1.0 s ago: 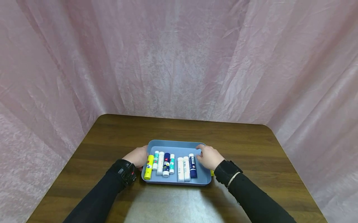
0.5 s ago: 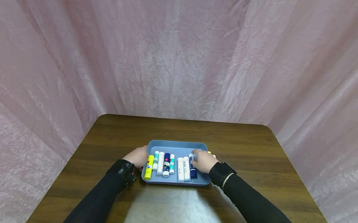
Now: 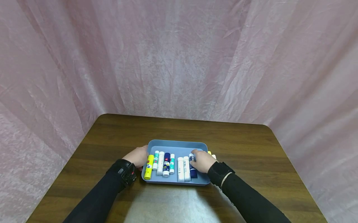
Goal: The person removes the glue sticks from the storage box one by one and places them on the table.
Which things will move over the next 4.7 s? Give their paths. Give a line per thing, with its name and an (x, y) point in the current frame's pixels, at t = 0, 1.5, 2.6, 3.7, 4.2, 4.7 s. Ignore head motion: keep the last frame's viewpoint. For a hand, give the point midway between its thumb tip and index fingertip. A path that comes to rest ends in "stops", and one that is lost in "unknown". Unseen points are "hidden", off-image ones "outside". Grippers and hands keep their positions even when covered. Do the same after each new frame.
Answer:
navy and white glue stick: (192, 166) (193, 167) (195, 165) (204, 156) (211, 153) (217, 153)
right hand: (189, 157) (188, 159) (189, 157) (198, 148) (206, 145) (213, 144)

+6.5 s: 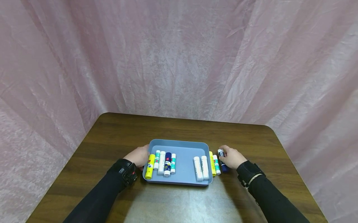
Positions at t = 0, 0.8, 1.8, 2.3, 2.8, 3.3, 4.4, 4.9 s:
right hand: (218, 153) (217, 154) (216, 153) (216, 153) (216, 153) (216, 153) (215, 147) (201, 150)

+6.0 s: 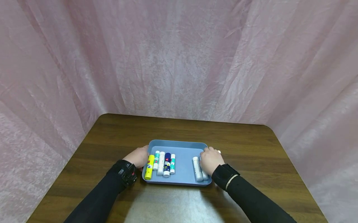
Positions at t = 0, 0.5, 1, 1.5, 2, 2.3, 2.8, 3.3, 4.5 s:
white glue stick: (204, 169) (202, 170) (201, 171) (200, 171) (200, 170) (200, 169) (202, 167) (204, 164) (214, 156)
right hand: (200, 159) (196, 161) (195, 163) (194, 162) (194, 162) (194, 160) (195, 157) (197, 154) (206, 146)

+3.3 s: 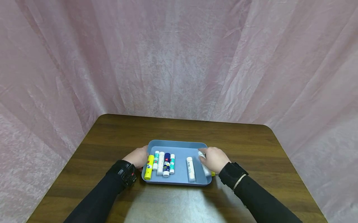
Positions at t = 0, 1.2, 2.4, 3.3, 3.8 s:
white glue stick: (204, 164) (213, 156) (224, 153) (228, 156) (228, 158)
right hand: (197, 154) (205, 145) (218, 143) (221, 147) (221, 148)

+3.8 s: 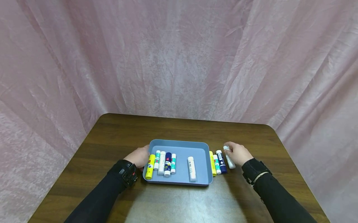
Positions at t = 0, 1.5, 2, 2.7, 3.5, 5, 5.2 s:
right hand: (222, 148) (221, 152) (221, 152) (220, 152) (221, 151) (204, 146) (197, 149)

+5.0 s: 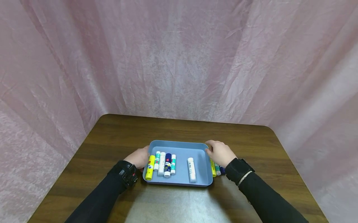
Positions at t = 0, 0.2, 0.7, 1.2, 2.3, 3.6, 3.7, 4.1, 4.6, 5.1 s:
white glue stick: (192, 170) (192, 170) (192, 170) (192, 170) (192, 170) (195, 166) (197, 165) (199, 160) (206, 155) (214, 151)
right hand: (204, 147) (197, 150) (189, 156) (188, 160) (187, 163) (190, 157) (190, 156) (193, 152) (199, 147) (207, 143)

